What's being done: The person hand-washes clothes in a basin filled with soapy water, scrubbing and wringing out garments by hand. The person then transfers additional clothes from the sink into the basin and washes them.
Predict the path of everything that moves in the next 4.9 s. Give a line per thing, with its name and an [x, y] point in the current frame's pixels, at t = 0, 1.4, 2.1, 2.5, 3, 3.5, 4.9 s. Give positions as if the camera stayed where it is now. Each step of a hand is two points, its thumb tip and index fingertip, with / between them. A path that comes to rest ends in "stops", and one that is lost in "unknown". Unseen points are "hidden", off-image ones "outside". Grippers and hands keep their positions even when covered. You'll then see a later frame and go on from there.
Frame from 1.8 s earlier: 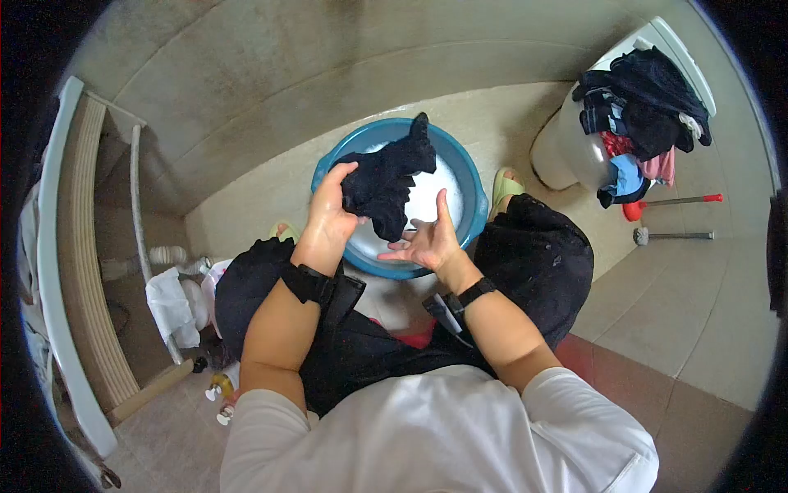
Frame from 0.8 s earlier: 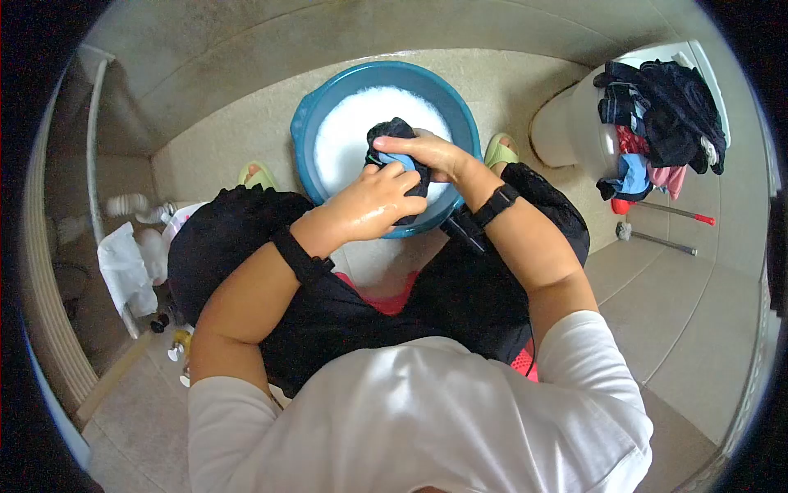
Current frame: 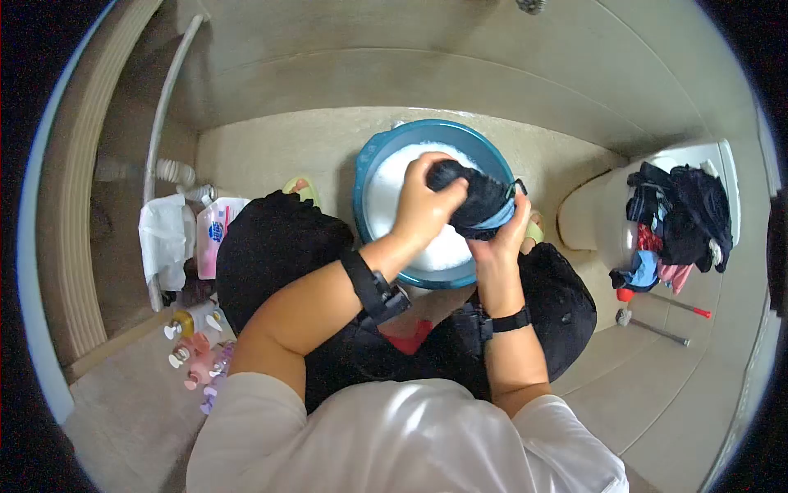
black garment with light blue trim: [474, 200] [462, 233] [617, 179] [647, 182] [694, 192] [731, 252] [692, 219]
left hand: [464, 177]/[453, 157] [466, 241]/[473, 221] [627, 228]/[612, 184] [679, 146]/[668, 148] [759, 211]/[752, 211] unknown
right hand: [519, 184]/[491, 170] [475, 229]/[472, 206] [665, 233]/[661, 196] [685, 239]/[683, 226] [679, 225]/[725, 209] [765, 259]/[770, 252] [419, 238]/[410, 216]

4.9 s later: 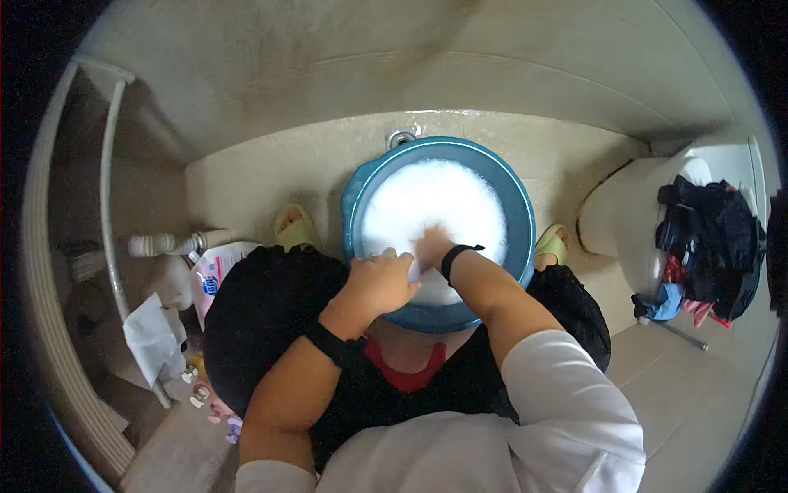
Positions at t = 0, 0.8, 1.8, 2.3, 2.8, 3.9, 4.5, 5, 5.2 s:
white garment: hidden [447, 282] [464, 274] [473, 259] [505, 259] [526, 259] [536, 248] [477, 274] [476, 263]
left hand: [416, 285]/[408, 261] [424, 234]/[410, 233] [451, 231]/[459, 220] [468, 232]/[480, 237] [471, 250]/[467, 237] [473, 242]/[477, 214] [442, 259]/[434, 248] [489, 242]/[498, 235] [480, 287]/[487, 254]
right hand: [425, 270]/[414, 243] [460, 321]/[455, 300] [474, 277]/[466, 247] [486, 202]/[479, 213] [543, 243]/[517, 243] [609, 246]/[596, 234] [646, 219]/[635, 210] [489, 269]/[514, 203] [499, 262]/[508, 253]

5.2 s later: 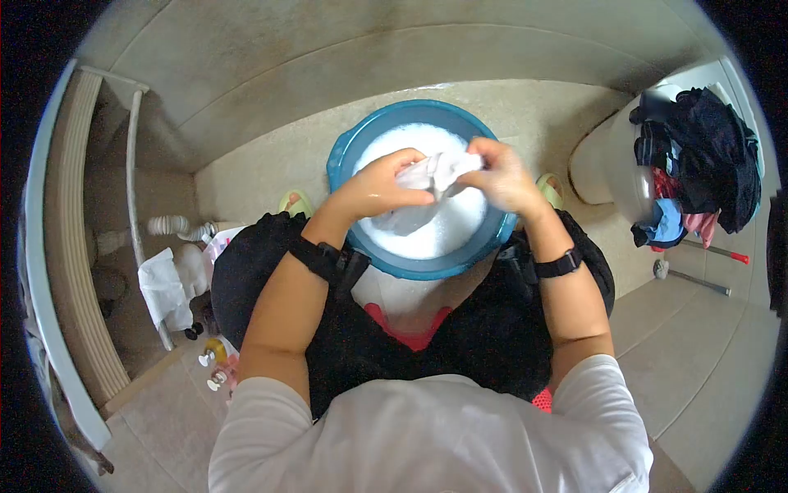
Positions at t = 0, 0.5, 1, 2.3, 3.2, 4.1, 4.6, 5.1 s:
white garment: [431, 179] [409, 172] [443, 150] [388, 180] hidden [420, 180] [404, 183] [387, 186]
left hand: [433, 194]/[439, 169] [370, 135]/[382, 133] [364, 175]/[364, 168] [393, 161]/[418, 157] [384, 167]/[370, 167] [414, 172]/[418, 166] [388, 165]/[374, 165] [403, 167]/[422, 164]
right hand: [455, 178]/[462, 169] [478, 190]/[483, 177] [526, 139]/[515, 145] [375, 195]/[358, 179] [425, 213]/[427, 202] [432, 152]/[442, 154] [433, 206]/[431, 197] [373, 195]/[377, 191]

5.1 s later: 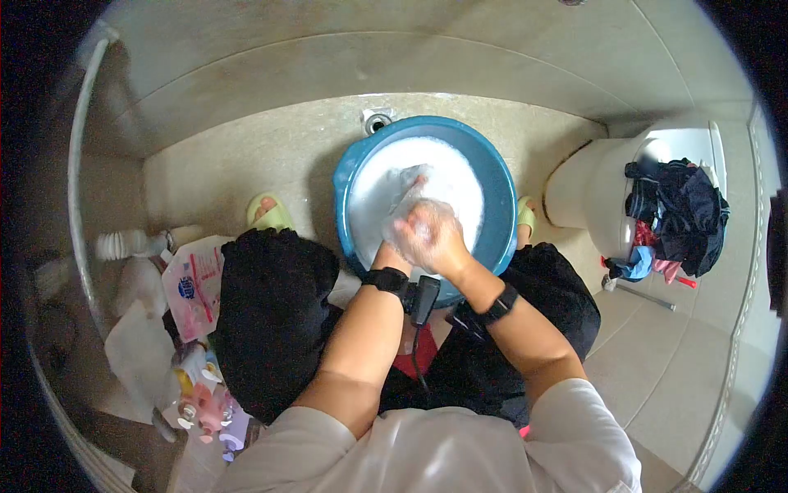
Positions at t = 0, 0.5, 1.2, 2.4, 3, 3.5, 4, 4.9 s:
white garment: [412, 216] [447, 206] [425, 206] [435, 196] [410, 202] [411, 210] [411, 219] hidden
left hand: [428, 195]/[441, 190] [427, 189]/[415, 178] [411, 165]/[436, 174] [413, 172]/[389, 177] [426, 187]/[427, 176] [420, 183]/[403, 178] [392, 160]/[418, 167] [410, 180]/[385, 175]
right hand: [407, 229]/[412, 225] [460, 188]/[470, 189] [434, 214]/[424, 203] [437, 194]/[433, 188] [401, 174]/[405, 172] [406, 226]/[407, 218] [417, 221]/[400, 196] [427, 232]/[420, 222]

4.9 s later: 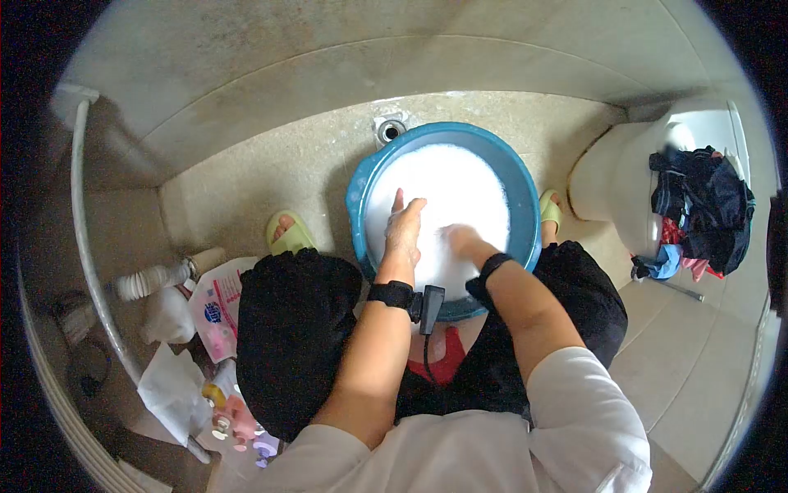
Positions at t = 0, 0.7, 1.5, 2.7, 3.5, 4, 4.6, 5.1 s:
white garment: hidden [443, 226] [519, 255] [484, 230] [485, 223] [515, 217] [494, 248] [478, 232]
left hand: [425, 194]/[400, 188] [429, 192]/[440, 186] [491, 235]/[481, 219] [473, 196]/[466, 181] [403, 189]/[406, 183] [451, 249]/[448, 228] [493, 202]/[503, 206] [458, 177]/[480, 186]
right hand: [450, 240]/[442, 228] [421, 189]/[425, 189] [572, 233]/[577, 222] [545, 232]/[540, 230] [563, 199]/[558, 192] [565, 186]/[534, 183] [496, 176]/[488, 202] [492, 185]/[480, 176]

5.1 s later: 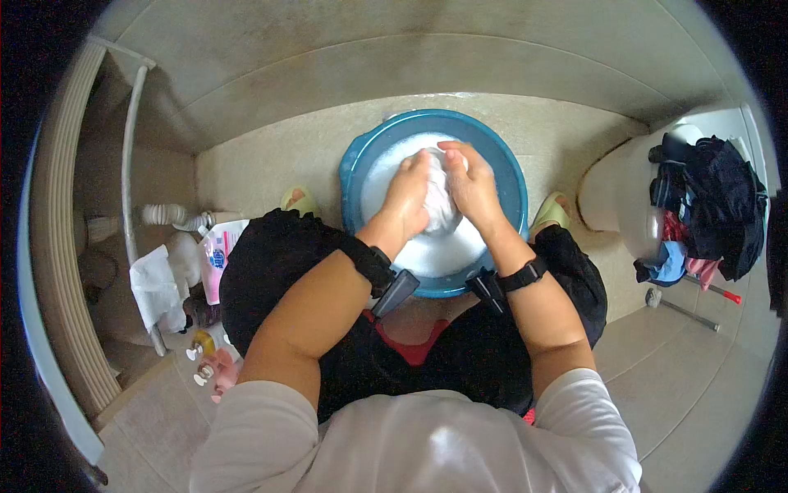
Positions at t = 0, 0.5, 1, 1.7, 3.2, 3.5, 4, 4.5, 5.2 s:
white garment: [438, 194] [436, 221] [467, 208] [471, 213] [466, 207] [455, 198] [491, 194] [442, 194] [436, 218]
left hand: [420, 143]/[442, 152] [462, 185]/[464, 193] [465, 168]/[477, 184] [469, 178]/[482, 191] [459, 168]/[475, 176] [439, 147]/[451, 167] [451, 165]/[476, 164] [444, 173]/[462, 168] [436, 176]/[456, 181]
right hand: [448, 148]/[441, 143] [425, 171]/[428, 185] [472, 149]/[472, 163] [477, 148]/[476, 167] [461, 155]/[461, 157] [465, 175]/[460, 146] [429, 190]/[437, 192] [418, 197]/[426, 181] [408, 233]/[424, 209]

